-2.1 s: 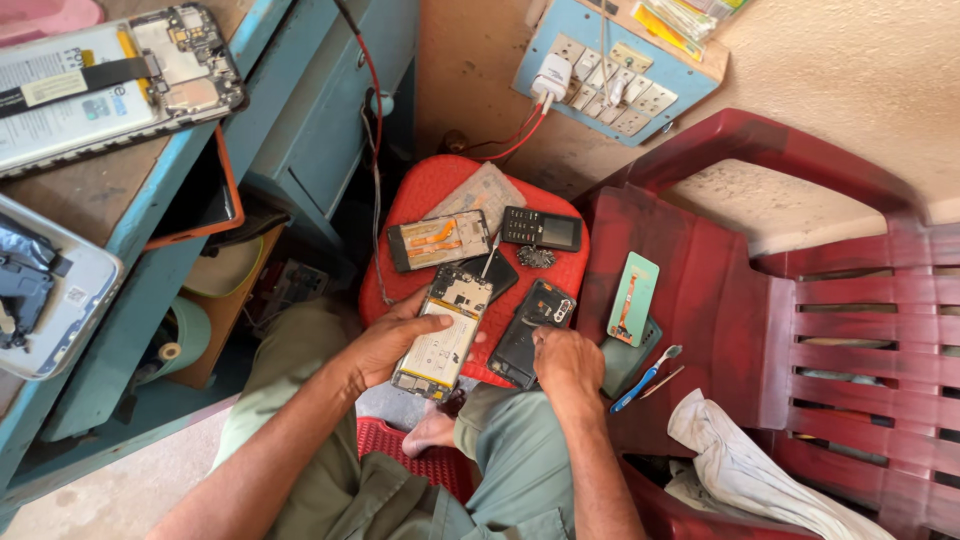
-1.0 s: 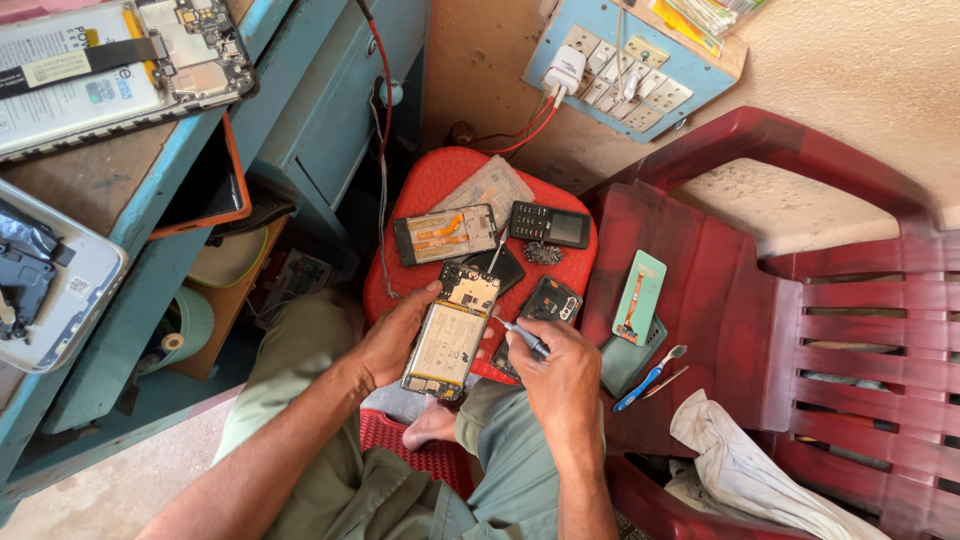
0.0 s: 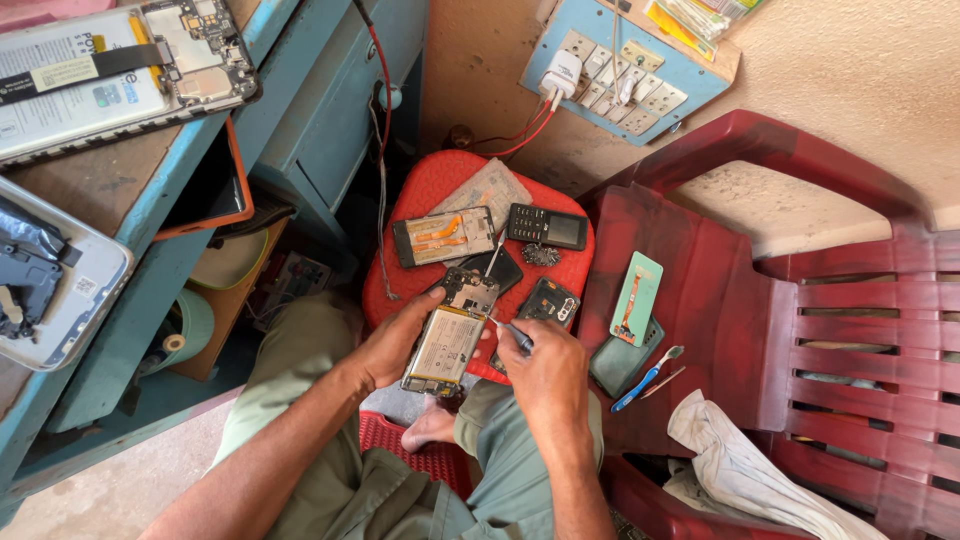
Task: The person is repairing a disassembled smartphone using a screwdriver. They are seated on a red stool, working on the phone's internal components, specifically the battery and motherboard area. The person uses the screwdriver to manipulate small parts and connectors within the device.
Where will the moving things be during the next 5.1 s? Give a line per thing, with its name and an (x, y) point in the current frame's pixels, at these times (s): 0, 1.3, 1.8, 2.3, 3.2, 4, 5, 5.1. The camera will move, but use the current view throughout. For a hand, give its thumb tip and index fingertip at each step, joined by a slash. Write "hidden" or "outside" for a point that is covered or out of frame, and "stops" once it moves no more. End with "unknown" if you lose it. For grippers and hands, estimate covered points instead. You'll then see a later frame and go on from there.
small screwdriver with pale handle: (514, 333) (492, 322) (501, 332) (492, 323) (543, 345) (523, 320) (493, 316) (494, 315)
left hand: (438, 289)/(482, 307) (431, 288)/(474, 308) (429, 288)/(474, 308) (429, 286)/(473, 308) (420, 274)/(471, 293) (436, 307)/(468, 282) (442, 311)/(470, 289) (442, 312)/(469, 290)
right hand: (505, 329)/(515, 318) (488, 329)/(505, 311) (489, 330)/(497, 310) (492, 326)/(503, 309) (545, 346)/(542, 334) (490, 315)/(509, 287) (467, 318)/(481, 281) (466, 318)/(481, 281)

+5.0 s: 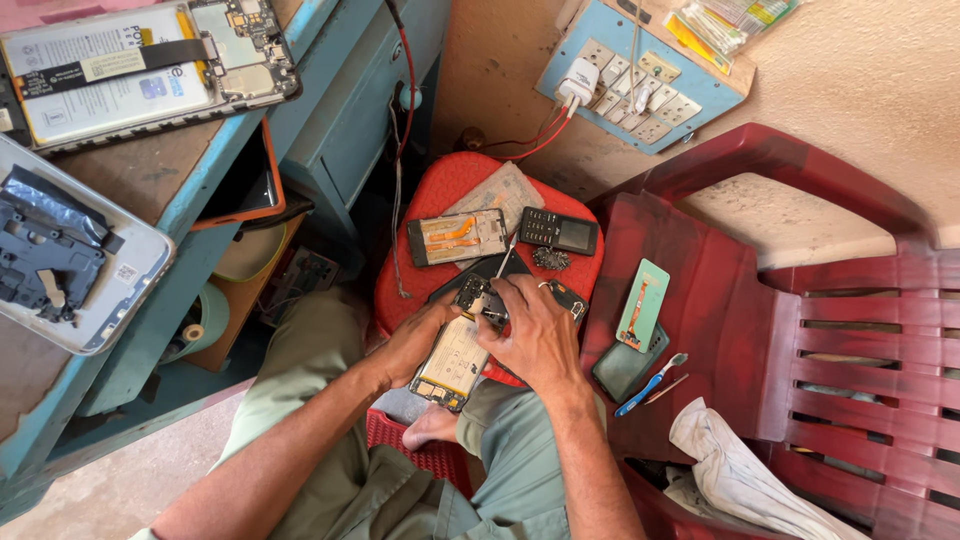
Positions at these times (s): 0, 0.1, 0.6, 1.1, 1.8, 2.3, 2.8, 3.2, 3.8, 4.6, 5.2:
small screwdriver with pale handle: (507, 316) (507, 316) (503, 321) (507, 323) (506, 309) (509, 310) (531, 316) (545, 321) (529, 329) (529, 347) (565, 353)
left hand: (455, 311)/(482, 290) (454, 311)/(480, 290) (457, 306)/(481, 292) (457, 302)/(483, 304) (456, 300)/(485, 300) (457, 303)/(487, 303) (455, 306)/(482, 303) (453, 300)/(475, 292) (457, 305)/(475, 293) (471, 314)/(480, 304) (462, 299)/(460, 279)
right hand: (481, 317)/(496, 282) (480, 317)/(496, 282) (480, 317)/(497, 283) (481, 321)/(500, 284) (481, 317)/(494, 281) (483, 317)/(495, 286) (480, 321)/(483, 291) (507, 316)/(516, 292) (499, 315)/(502, 318) (523, 311)/(512, 303) (550, 342)/(563, 337)

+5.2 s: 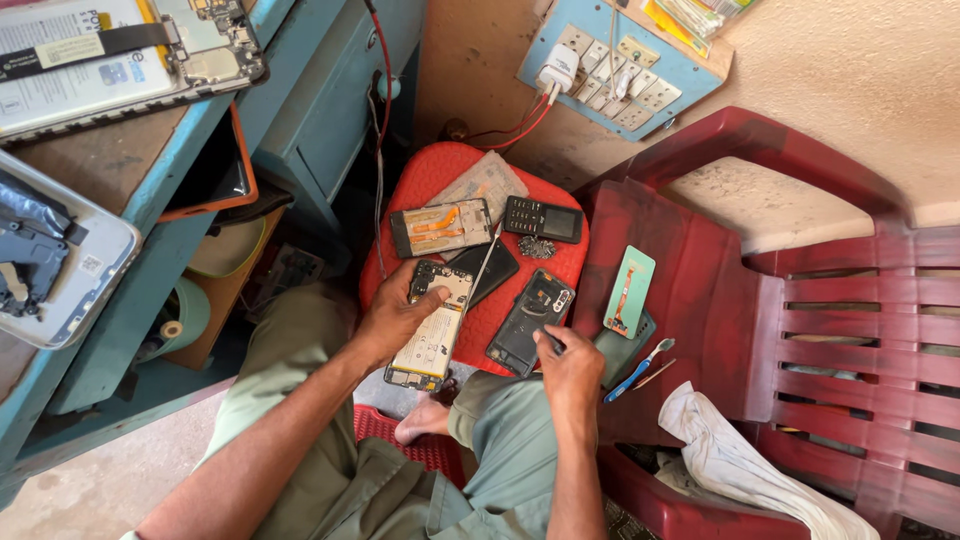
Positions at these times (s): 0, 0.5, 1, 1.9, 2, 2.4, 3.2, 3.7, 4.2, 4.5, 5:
small screwdriver with pale handle: (552, 342) (558, 330) (467, 314) (449, 326) (451, 324) (484, 322) (469, 317) (460, 316) (445, 316) (449, 330) (457, 337)
left hand: (447, 290)/(445, 270) (449, 294)/(435, 247) (454, 302)/(466, 295) (452, 298)/(458, 301) (453, 298)/(459, 300) (450, 299)/(458, 295) (443, 302)/(454, 290) (442, 308)/(456, 291) stops
right hand: (537, 332)/(550, 326) (546, 329)/(557, 324) (494, 316)/(487, 318) (481, 322)/(483, 312) (479, 323)/(483, 311) (492, 317)/(496, 309) (476, 326)/(489, 319) (474, 321)/(485, 317) (465, 324)/(479, 324) stops

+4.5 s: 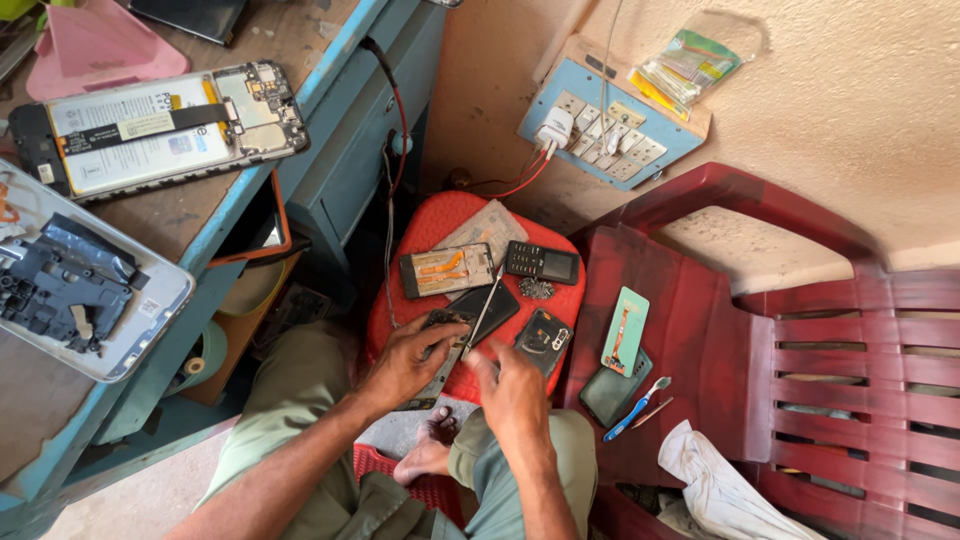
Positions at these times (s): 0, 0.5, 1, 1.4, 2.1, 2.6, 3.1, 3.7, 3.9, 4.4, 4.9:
opened smartphone with exposed battery: (430, 361) (432, 359) (430, 362) (430, 361) (428, 352) (435, 352) (478, 375) (420, 353) (426, 353) (433, 349) (426, 343)
small screwdriver with pale handle: (483, 357) (488, 362) (480, 353) (482, 355) (526, 345) (542, 355) (563, 367) stops
left hand: (448, 341)/(464, 322) (447, 340)/(463, 321) (448, 342)/(463, 321) (447, 342)/(464, 321) (442, 320)/(449, 307) (448, 319)/(456, 306) (492, 341)/(502, 330) (433, 319)/(440, 305) (438, 320)/(446, 308) (444, 317)/(450, 304) (438, 312)/(442, 300)
right hand: (477, 351)/(486, 354) (473, 355)/(491, 349) (476, 348)/(492, 347) (477, 347)/(490, 344) (510, 342)/(513, 325) (503, 337)/(514, 322) (562, 404)/(579, 388) (484, 440)/(484, 423) (475, 434)/(474, 418) stops

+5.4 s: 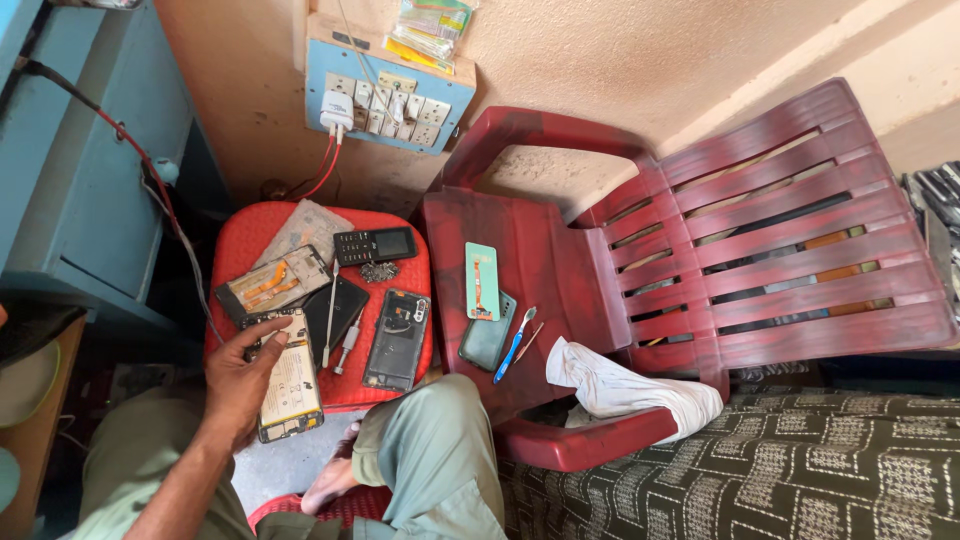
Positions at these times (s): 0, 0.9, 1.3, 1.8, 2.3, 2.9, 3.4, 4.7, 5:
opened smartphone with exposed battery: (283, 375) (287, 379) (285, 374) (292, 374) (297, 377) (310, 379) (321, 384) (328, 399) (328, 398)
small screwdriver with pale handle: (348, 343) (348, 343) (348, 343) (328, 334) (409, 344) (377, 370) (363, 369) (300, 374) (301, 374)
left hand: (285, 338)/(289, 322) (287, 342)/(292, 327) (283, 336)/(288, 321) (294, 338)/(300, 321) (299, 342)/(308, 327) (313, 345)/(321, 333) (326, 351)/(336, 341) (333, 360)/(348, 362) (337, 362)/(349, 363)
right hand: (359, 440)/(359, 427) (384, 455)/(383, 444) (443, 477)/(442, 465) (349, 346)/(366, 331) (453, 344)/(435, 339) (404, 380)/(412, 370) (404, 379)/(410, 367) (368, 379)/(375, 366) (372, 376)/(379, 364)

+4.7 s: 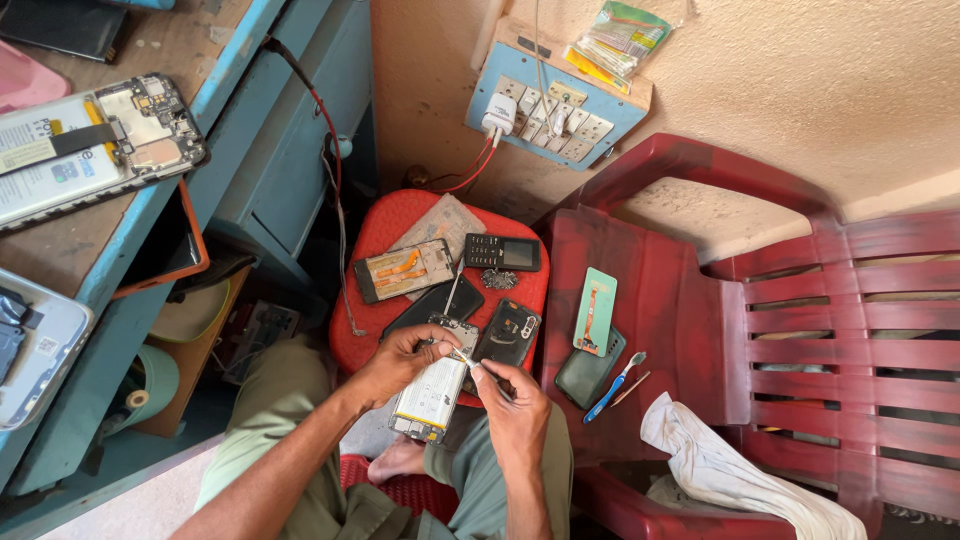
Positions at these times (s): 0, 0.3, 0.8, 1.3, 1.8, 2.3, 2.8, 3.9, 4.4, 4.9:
opened smartphone with exposed battery: (435, 380) (435, 379) (435, 380) (406, 359) (441, 369) (444, 369) (438, 376) (427, 368) stops
small screwdriver with pale handle: (483, 372) (490, 373) (488, 374) (497, 370) (495, 371) (473, 385) (454, 383) (440, 370) (439, 372) (448, 374)
left hand: (447, 345)/(459, 349) (450, 347)/(460, 351) (451, 349)/(464, 345) (412, 321)/(422, 316) (453, 358)/(459, 337) (450, 365)/(462, 342) (443, 372)/(455, 349) (434, 360)/(441, 322) stops
right hand: (477, 372)/(485, 361) (482, 370)/(490, 360) (481, 371)/(489, 361) (499, 370)/(501, 363) (493, 373)/(500, 358) (467, 381)/(478, 368) (451, 382)/(459, 369) (448, 363)/(454, 354) (437, 368)/(452, 350) (440, 367)/(453, 353)

